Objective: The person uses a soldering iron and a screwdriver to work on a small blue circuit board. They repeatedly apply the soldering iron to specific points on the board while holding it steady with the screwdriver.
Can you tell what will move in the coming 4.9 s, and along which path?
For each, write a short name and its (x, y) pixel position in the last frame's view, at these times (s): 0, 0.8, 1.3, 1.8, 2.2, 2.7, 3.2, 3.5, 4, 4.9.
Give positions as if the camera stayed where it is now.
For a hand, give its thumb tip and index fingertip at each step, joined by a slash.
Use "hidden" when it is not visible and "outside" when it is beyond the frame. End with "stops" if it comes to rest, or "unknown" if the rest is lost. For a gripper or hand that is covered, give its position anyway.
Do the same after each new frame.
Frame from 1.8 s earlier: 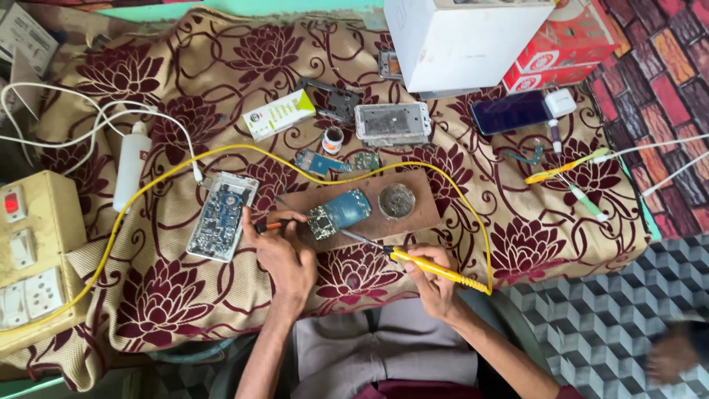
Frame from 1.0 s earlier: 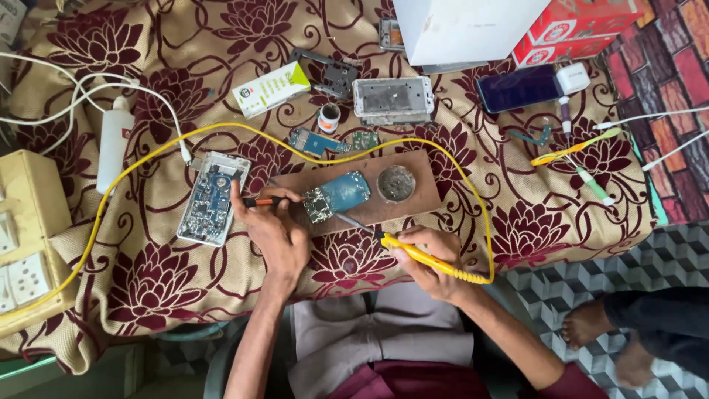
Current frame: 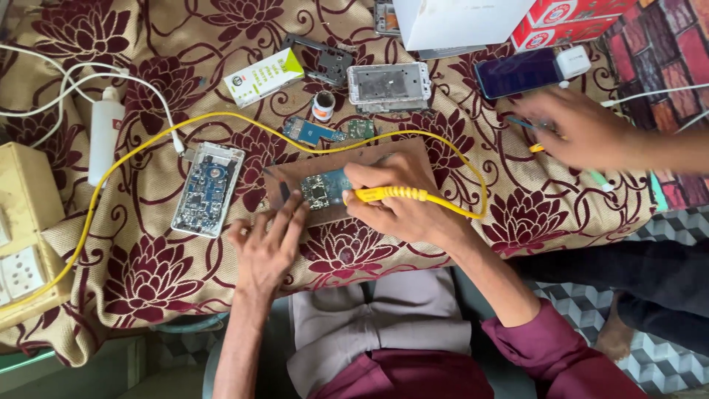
yellow soldering iron: (370, 195) (379, 200) (388, 219) (400, 212) (400, 197) (393, 195) (377, 188) (362, 167) (349, 150) (398, 185)
orange and black screwdriver: (284, 191) (273, 193) (278, 200) (261, 192) (255, 188) (251, 187) (252, 192) (248, 191) stops
left hand: (292, 219)/(301, 204) (281, 197)/(270, 182) (280, 198)/(271, 178) (271, 189)/(249, 170) (264, 187)/(245, 166) (264, 186)/(243, 165) (266, 188)/(249, 170) (259, 185)/(241, 167) stops
right hand: (346, 198)/(368, 194) (354, 200)/(376, 200) (366, 219)/(393, 222) (404, 215)/(396, 207) (413, 198)/(396, 193) (396, 188)/(385, 192) (361, 190)/(367, 192) (342, 169)/(354, 173) (323, 163)/(339, 166) (404, 170)/(395, 181)

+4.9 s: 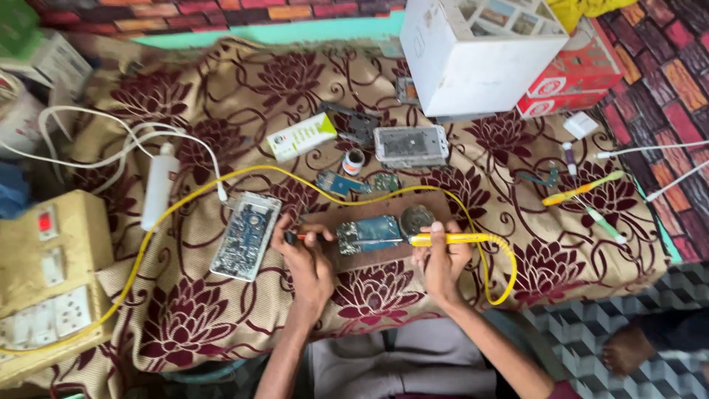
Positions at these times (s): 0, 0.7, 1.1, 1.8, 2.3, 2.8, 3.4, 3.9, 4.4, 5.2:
yellow soldering iron: (430, 239) (422, 242) (423, 225) (403, 207) (393, 205) (409, 223) (408, 216) (466, 239) (473, 260) (467, 274)
orange and black screwdriver: (298, 237) (297, 237) (299, 235) (303, 239) (304, 238) (304, 240) (304, 244) (299, 251) (288, 248) (301, 249)
left hand: (305, 237)/(294, 219) (306, 239)/(292, 221) (307, 239)/(303, 227) (314, 246)/(297, 224) (316, 252)/(297, 221) (317, 252)/(295, 223) (315, 251)/(295, 226) (313, 252)/(289, 230) (296, 240)/(279, 226) (313, 245)/(296, 229)
right hand: (436, 225)/(427, 235) (425, 231)/(423, 247) (424, 213)/(419, 231) (388, 209)/(395, 218) (375, 217)/(382, 218) (398, 218)/(404, 231) (399, 212)/(399, 223) (471, 223)/(462, 241) (486, 253)/(474, 256) (470, 276)/(468, 270)

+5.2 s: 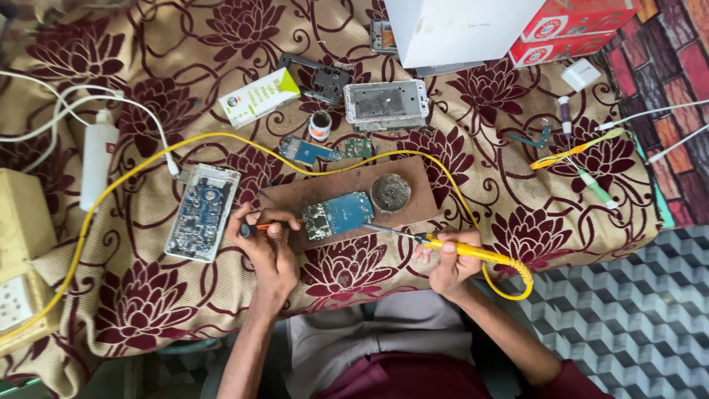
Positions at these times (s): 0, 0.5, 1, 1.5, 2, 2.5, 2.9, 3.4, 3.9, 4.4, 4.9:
yellow soldering iron: (443, 245) (447, 246) (450, 245) (447, 249) (444, 254) (444, 256) (442, 258) (444, 256) (438, 232) (438, 197) (436, 209)
orange and black screwdriver: (258, 227) (259, 228) (259, 226) (262, 228) (266, 229) (264, 227) (266, 230) (264, 229) (269, 232) (269, 230) (274, 231)
left hand: (272, 222)/(251, 205) (274, 222)/(253, 207) (272, 220)/(250, 203) (273, 220)/(253, 203) (276, 222)/(257, 205) (276, 222)/(255, 205) (274, 222)/(259, 206) (275, 221)/(257, 207) (279, 223)/(264, 209) (282, 223)/(264, 211) (285, 226)/(270, 214)
right hand: (445, 248)/(445, 240) (454, 248)/(454, 241) (459, 246)/(457, 242) (451, 248)/(453, 244) (450, 255)/(452, 245) (448, 260)/(454, 248) (445, 258)/(452, 249) (450, 256)/(453, 245) (439, 226)/(444, 227) (442, 182)/(449, 205) (439, 191)/(446, 210)

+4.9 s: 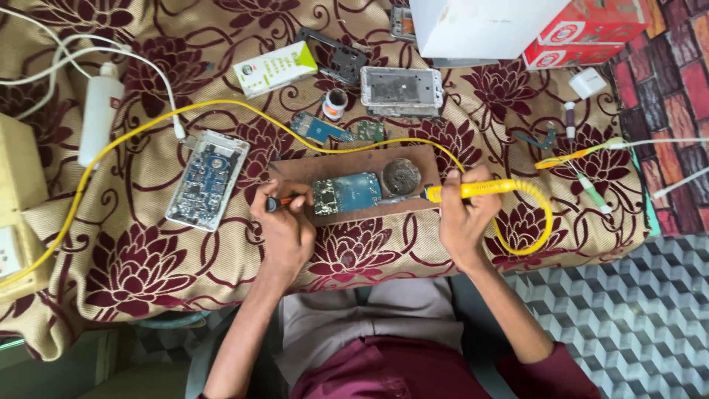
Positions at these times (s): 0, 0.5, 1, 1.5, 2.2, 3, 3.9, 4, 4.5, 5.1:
yellow soldering iron: (448, 193) (487, 184) (493, 179) (473, 190) (461, 174) (473, 184) (457, 211) (455, 211) stops
orange and black screwdriver: (282, 202) (275, 196) (261, 182) (268, 185) (267, 188) (266, 186) (272, 196) stops
left hand: (291, 199)/(281, 183) (284, 193)/(273, 184) (277, 179)/(260, 168) (277, 177)/(266, 167) (278, 180)/(264, 170) (279, 183)/(266, 171) (280, 188)/(269, 178) stops
right hand: (452, 175)/(457, 194) (509, 173)/(502, 180) (516, 167)/(492, 186) (482, 184)/(477, 194) (466, 166)/(461, 181) (489, 174)/(482, 188) (472, 208)/(463, 212) (471, 208)/(464, 212) (468, 214)/(464, 208) (472, 208)/(463, 212)

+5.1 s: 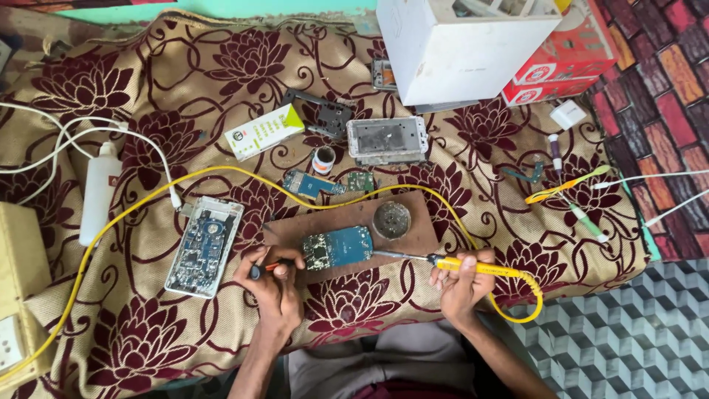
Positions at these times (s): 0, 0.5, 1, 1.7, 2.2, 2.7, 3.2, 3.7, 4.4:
yellow soldering iron: (451, 264) (453, 265) (449, 265) (445, 269) (418, 244) (420, 237) (422, 247) (425, 241) (431, 247)
right hand: (471, 257)/(463, 260) (470, 261)/(461, 264) (464, 264)/(459, 264) (456, 263)/(458, 269) (409, 231)/(421, 246) (410, 246)/(412, 240) (406, 250)/(417, 251) (406, 232)/(416, 245) (424, 234)/(430, 257)

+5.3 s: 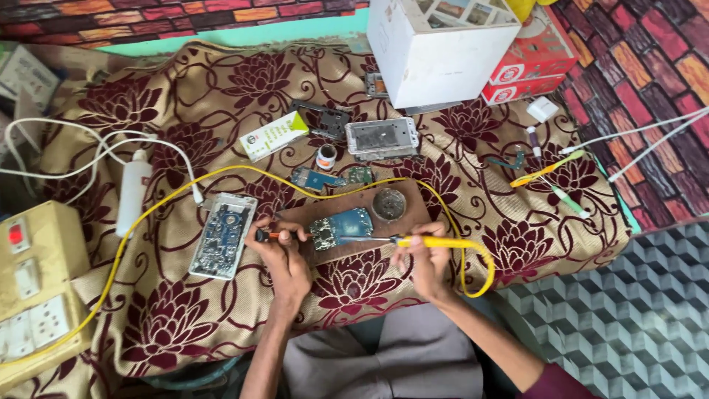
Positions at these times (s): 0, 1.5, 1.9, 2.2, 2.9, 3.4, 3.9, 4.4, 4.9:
yellow soldering iron: (413, 241) (392, 238) (395, 248) (392, 243) (375, 228) (401, 239) (392, 246) (373, 216) (376, 236)
right hand: (416, 236)/(415, 236) (389, 231)/(394, 236) (395, 239)/(398, 245) (389, 237)/(395, 244) (363, 223)/(372, 234) (406, 227)/(409, 239) (396, 237)/(398, 249) (360, 212)/(375, 225) (363, 231)/(375, 240)

